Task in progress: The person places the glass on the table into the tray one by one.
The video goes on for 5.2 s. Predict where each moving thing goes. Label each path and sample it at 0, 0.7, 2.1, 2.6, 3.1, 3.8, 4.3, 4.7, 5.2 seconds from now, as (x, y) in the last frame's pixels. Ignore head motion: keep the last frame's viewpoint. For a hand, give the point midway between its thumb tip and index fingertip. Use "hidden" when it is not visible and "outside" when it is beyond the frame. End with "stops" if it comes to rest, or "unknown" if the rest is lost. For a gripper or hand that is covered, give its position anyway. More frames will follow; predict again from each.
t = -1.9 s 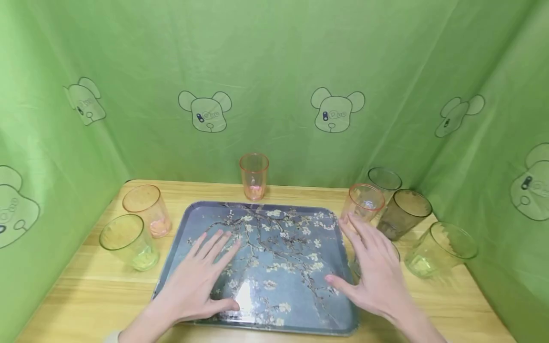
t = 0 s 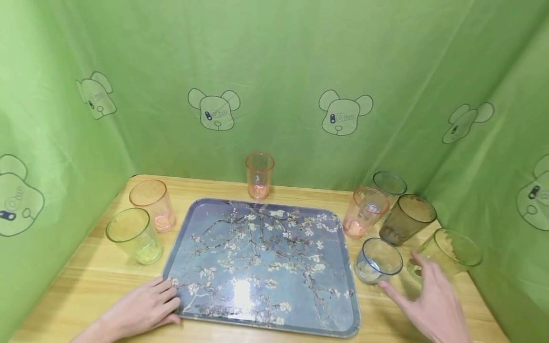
small blue glass: (377, 261) (377, 261) (378, 261) (375, 261) (374, 259) (357, 249) (341, 245) (329, 239) (309, 234)
right hand: (409, 265) (401, 263) (390, 260) (387, 259) (389, 258) (374, 250) (360, 241) (347, 237) (325, 234)

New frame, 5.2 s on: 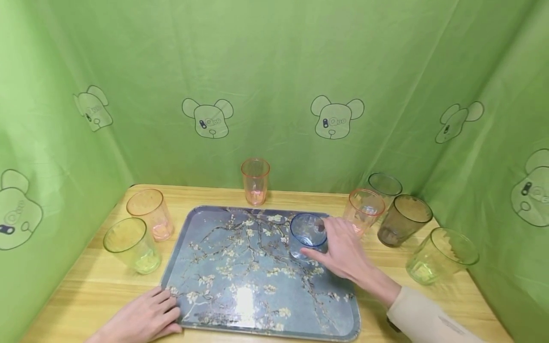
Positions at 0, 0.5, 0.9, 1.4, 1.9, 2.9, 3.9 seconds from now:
small blue glass: (306, 237) (292, 233) (283, 229) (270, 226) (256, 224) (244, 224) (239, 222)
right hand: (322, 237) (308, 232) (300, 226) (287, 222) (274, 224) (261, 215) (257, 219)

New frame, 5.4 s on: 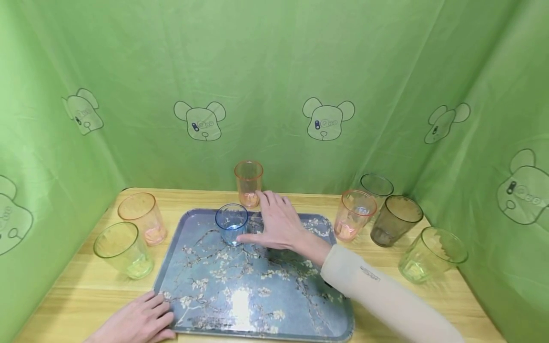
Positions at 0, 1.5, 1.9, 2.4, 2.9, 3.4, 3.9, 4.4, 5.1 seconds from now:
right hand: (261, 213) (319, 222) (338, 227) (358, 229) (369, 225) (372, 222) (374, 218) (373, 217) (371, 214)

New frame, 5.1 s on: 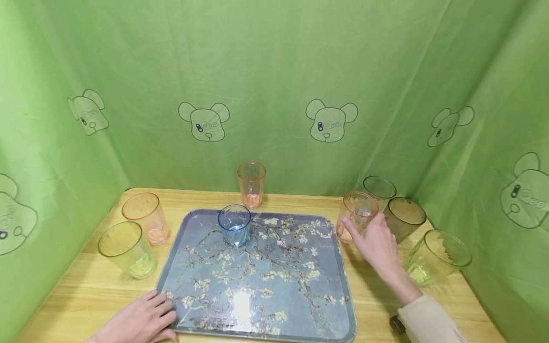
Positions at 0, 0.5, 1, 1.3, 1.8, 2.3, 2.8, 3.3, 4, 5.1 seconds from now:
pink glass: (356, 216) (355, 215) (354, 216) (353, 216) (350, 215) (349, 213) (344, 211) (334, 212) (320, 215) (295, 223)
right hand: (373, 216) (374, 211) (373, 211) (370, 213) (367, 213) (366, 211) (360, 209) (351, 209) (335, 212) (311, 221)

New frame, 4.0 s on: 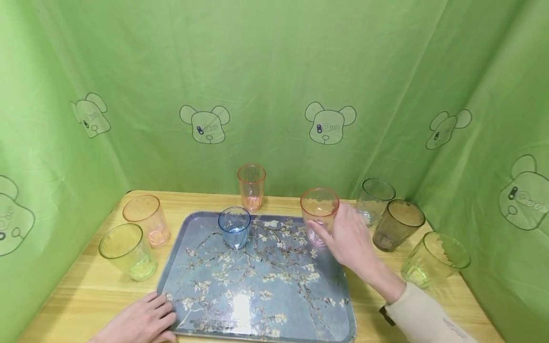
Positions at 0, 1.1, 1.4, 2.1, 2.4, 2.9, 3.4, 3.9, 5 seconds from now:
pink glass: (319, 216) (295, 225) (291, 225) (287, 224) stops
right hand: (335, 214) (311, 223) (307, 221) (303, 219) (304, 219) (301, 219) (300, 218) (305, 219) (339, 223)

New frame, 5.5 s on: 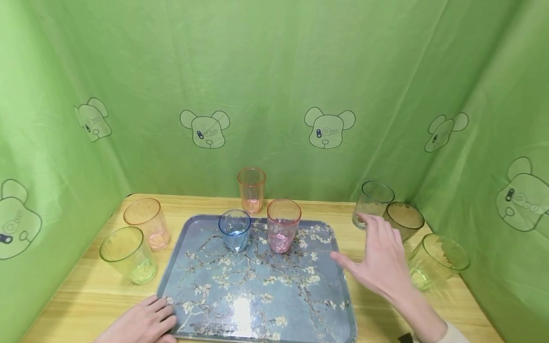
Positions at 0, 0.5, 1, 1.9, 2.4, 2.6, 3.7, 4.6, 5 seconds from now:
right hand: (357, 230) (386, 234) (419, 243) (462, 262) (465, 267) (467, 267) (457, 272) (456, 264) (454, 272)

